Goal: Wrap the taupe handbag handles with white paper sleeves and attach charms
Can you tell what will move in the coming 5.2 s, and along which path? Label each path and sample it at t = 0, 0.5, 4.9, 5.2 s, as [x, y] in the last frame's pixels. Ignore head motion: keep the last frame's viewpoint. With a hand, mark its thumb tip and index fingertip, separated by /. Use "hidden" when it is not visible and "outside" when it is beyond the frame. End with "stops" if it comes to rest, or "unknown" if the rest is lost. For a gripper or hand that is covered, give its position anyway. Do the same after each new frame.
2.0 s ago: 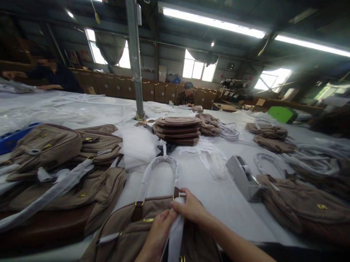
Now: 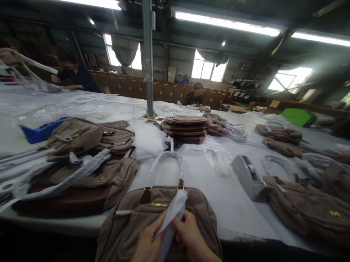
left hand: [166, 228]/[171, 210] [164, 226]/[166, 218] [173, 228]/[173, 229] [172, 231]/[175, 228]
right hand: [169, 212]/[170, 215] [168, 214]/[171, 219] [210, 217]/[209, 225] [174, 228]/[176, 240]

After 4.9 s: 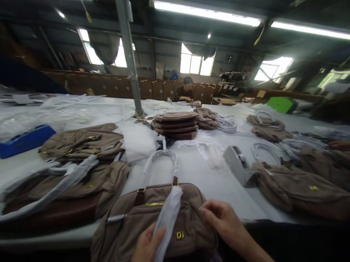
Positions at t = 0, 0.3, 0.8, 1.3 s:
right hand: [203, 208]/[204, 216] [169, 225]/[172, 235] [168, 221]/[175, 231] [173, 222]/[180, 219]

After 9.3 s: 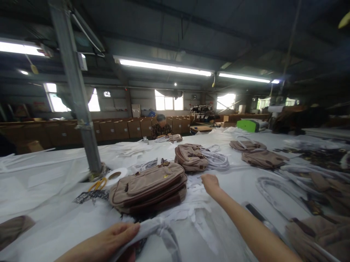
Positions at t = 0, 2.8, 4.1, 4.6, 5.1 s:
left hand: [142, 224]/[135, 249] outside unknown

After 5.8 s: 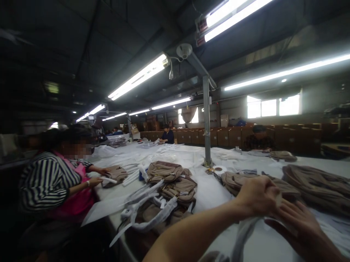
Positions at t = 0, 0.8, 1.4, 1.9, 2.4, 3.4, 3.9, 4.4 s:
taupe handbag: [221, 256] [224, 252] outside outside outside stops
white paper handle sleeve: [244, 231] [247, 213] [263, 206] [257, 218] stops
small white paper strip: [278, 200] [266, 191] [256, 188] [252, 204] stops
left hand: [278, 190]/[280, 193] [264, 184]/[255, 177] [250, 196]/[248, 196] [254, 214]/[249, 201] outside unknown
right hand: [271, 222]/[265, 207] [275, 215]/[261, 204] unknown

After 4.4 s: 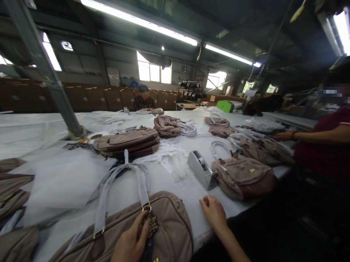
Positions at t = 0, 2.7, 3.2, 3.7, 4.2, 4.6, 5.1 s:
leopard-print bag charm: [151, 223] hidden [143, 217] [137, 220] [137, 220] [137, 220] [141, 216]
left hand: [146, 222]/[147, 211] [163, 172]/[160, 166] [145, 197]/[148, 205] [158, 221]/[161, 231] [158, 222]/[165, 227] [158, 223]/[163, 221] [145, 212]/[142, 211]

